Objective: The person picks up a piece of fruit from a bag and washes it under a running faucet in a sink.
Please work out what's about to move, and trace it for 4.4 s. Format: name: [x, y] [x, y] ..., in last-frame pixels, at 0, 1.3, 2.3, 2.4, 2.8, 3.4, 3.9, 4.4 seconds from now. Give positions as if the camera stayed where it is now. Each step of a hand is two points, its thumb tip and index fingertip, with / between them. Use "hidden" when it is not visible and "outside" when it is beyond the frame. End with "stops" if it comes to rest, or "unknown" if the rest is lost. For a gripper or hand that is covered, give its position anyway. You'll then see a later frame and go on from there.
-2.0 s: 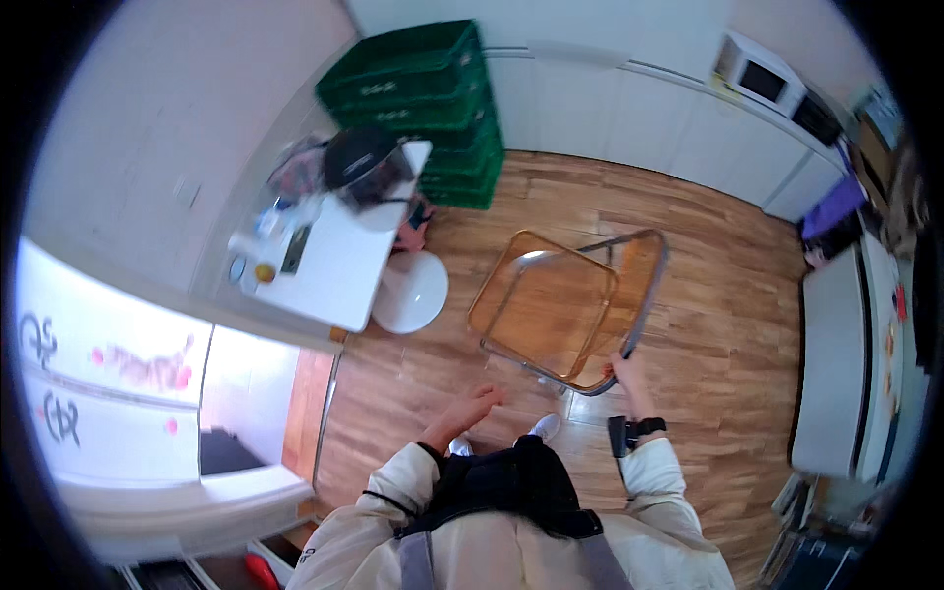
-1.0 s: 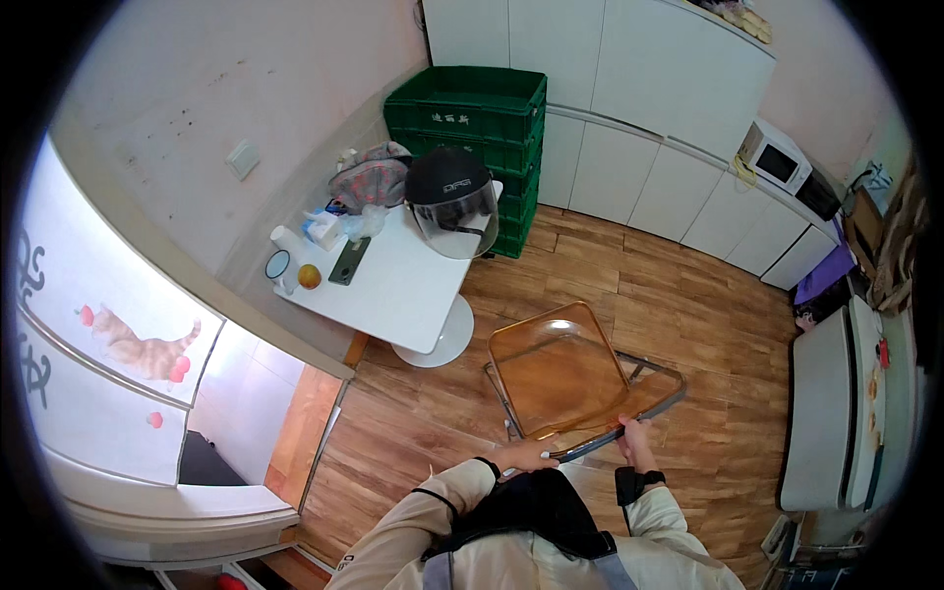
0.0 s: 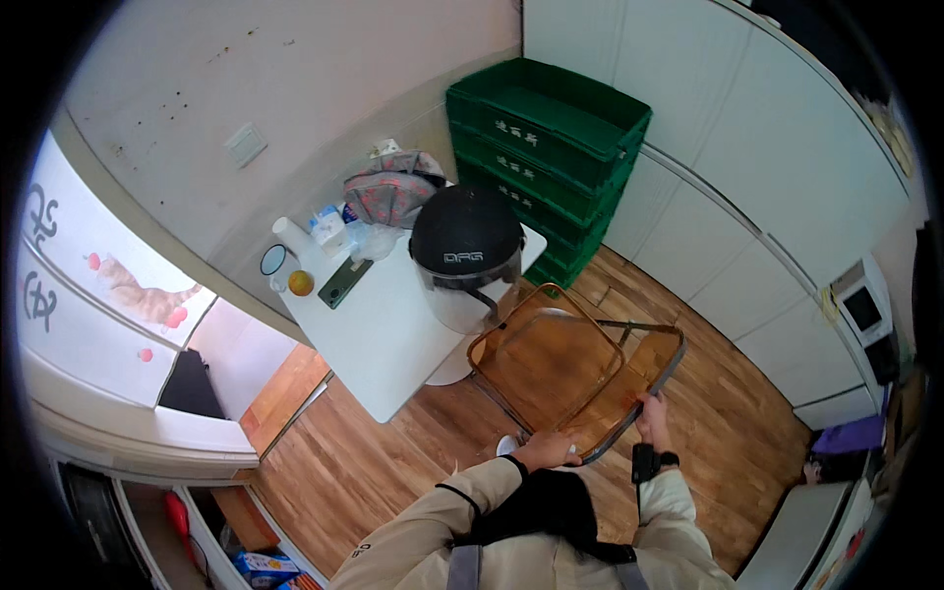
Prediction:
amber transparent folding chair: [561, 372] [549, 348] [533, 339] [534, 347] stops
black helmet with visor: [466, 251] [466, 251] [464, 246] [459, 254] [487, 234] [569, 73] [569, 118] [578, 109]
crumpled white tissue: [572, 450] [494, 397] [461, 326] [447, 336] [494, 316] [591, 142] [589, 163] [625, 262]
left hand: [580, 462]/[583, 437] [458, 376]/[449, 372] [420, 277]/[403, 290] [406, 282]/[393, 300] [451, 274]/[447, 283] [572, 101]/[540, 108] [576, 123]/[549, 143] [590, 245]/[575, 232]
right hand: [641, 396]/[643, 385] [643, 304]/[631, 314] [633, 277]/[631, 295] [614, 232]/[599, 247] [523, 197]/[517, 210] [610, 61]/[590, 62] [592, 100]/[580, 111] [553, 66]/[543, 65]

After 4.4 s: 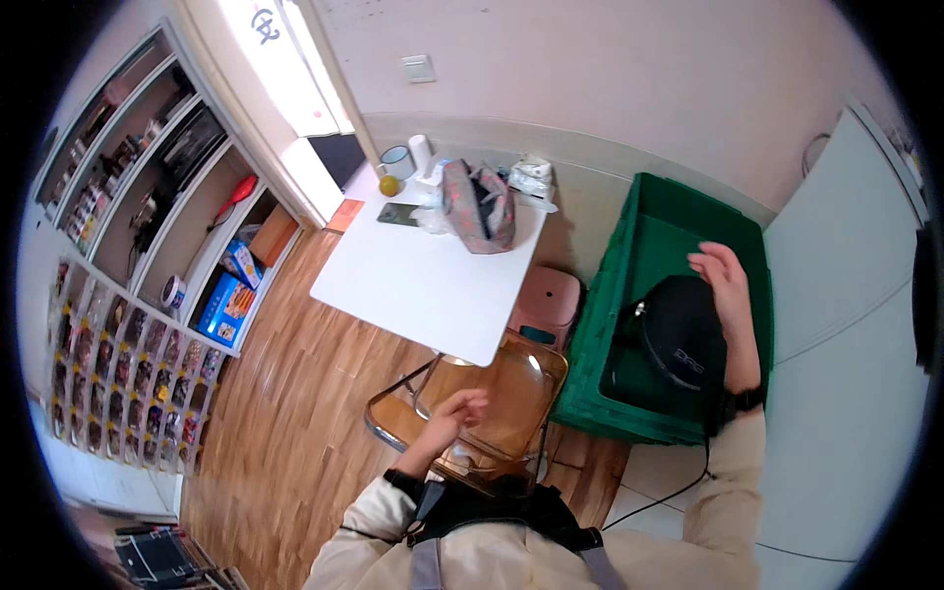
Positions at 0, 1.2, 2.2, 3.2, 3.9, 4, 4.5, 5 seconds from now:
gray lunch bag with pink pattern: [478, 206] [448, 278] [442, 277] [425, 261] [443, 277] [441, 273] [429, 271] [433, 279]
clear plastic bag: [434, 221] [434, 221] [470, 290] [427, 271] stops
blue face mask: hidden [408, 237] [408, 237] [447, 236] [432, 232] stops
crumpled white tissue: [460, 454] [276, 392] hidden hidden hidden hidden hidden hidden
left hand: [470, 411]/[482, 390] [286, 358]/[294, 355] [352, 250]/[361, 249] [450, 220]/[453, 218] [425, 276]/[424, 279] [431, 283]/[430, 283] [409, 261]/[407, 259] [408, 257]/[403, 259]
right hand: [707, 259]/[703, 246] [446, 304]/[458, 291] [453, 324]/[465, 316] [432, 291]/[449, 282] [485, 280]/[477, 283] [463, 267]/[473, 272] [401, 302]/[412, 305] [403, 332]/[407, 332]

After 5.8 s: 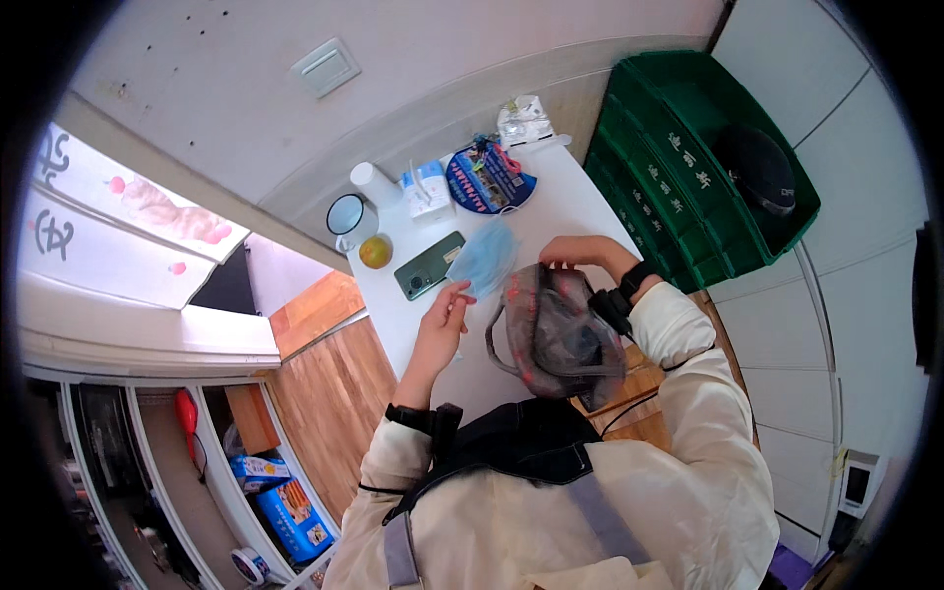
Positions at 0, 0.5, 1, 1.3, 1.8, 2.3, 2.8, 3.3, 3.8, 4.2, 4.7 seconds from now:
gray lunch bag with pink pattern: [561, 332] [564, 336] [560, 341] [562, 346] [570, 353] [570, 347] [569, 344] [561, 337] [541, 522] outside outside
crumpled white tissue: hidden hidden hidden hidden hidden hidden hidden hidden hidden [544, 513] outside
left hand: [466, 300]/[474, 287] [530, 257]/[545, 250] [542, 272]/[551, 267] [536, 273]/[542, 270] [565, 347]/[574, 335] [546, 314]/[550, 310] [528, 304]/[528, 300] [527, 393]/[532, 385] [458, 426]/[470, 431] [554, 517]/[569, 506] outside
right hand: [548, 263]/[547, 271] [567, 266]/[562, 260] [558, 276]/[551, 263] [570, 302]/[558, 294] [594, 342]/[586, 343] [617, 377]/[617, 372] [615, 397]/[620, 384] [549, 397]/[547, 382] [562, 557]/[566, 552] outside outside

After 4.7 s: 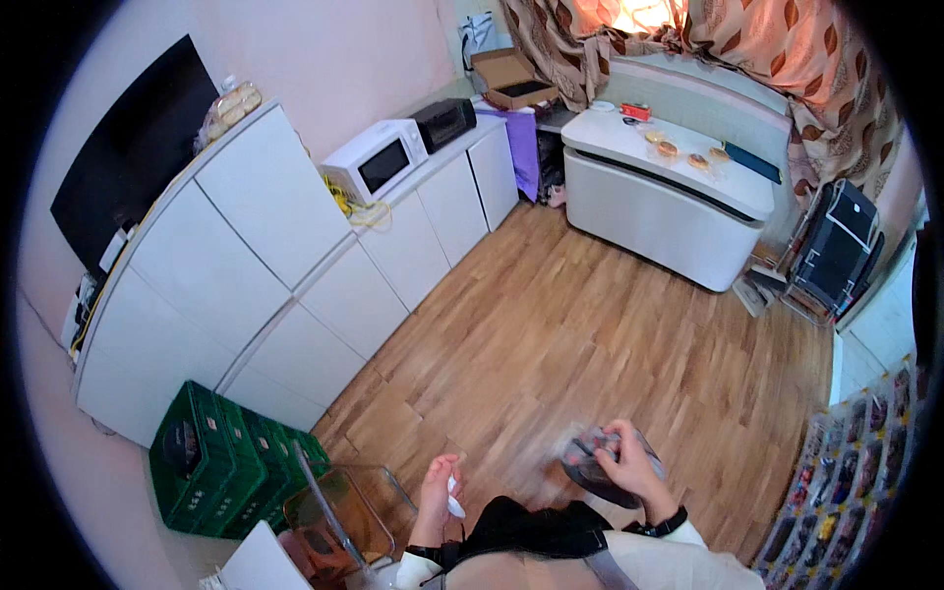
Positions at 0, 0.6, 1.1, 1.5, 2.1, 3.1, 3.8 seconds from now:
gray lunch bag with pink pattern: [605, 463] [608, 295] [555, 177] [497, 82] [475, 44] [467, 80] [470, 89]
left hand: [452, 461]/[457, 457] [585, 248]/[591, 234] [547, 155]/[551, 155] [493, 69]/[495, 69] [447, 26]/[442, 28] [457, 67]/[457, 70] [454, 61]/[450, 60]
right hand: [602, 454]/[612, 436] [629, 254]/[632, 249] [550, 145]/[551, 140] [563, 134]/[560, 126] [598, 225]/[600, 230] [555, 208]/[552, 215] [537, 233]/[538, 239]

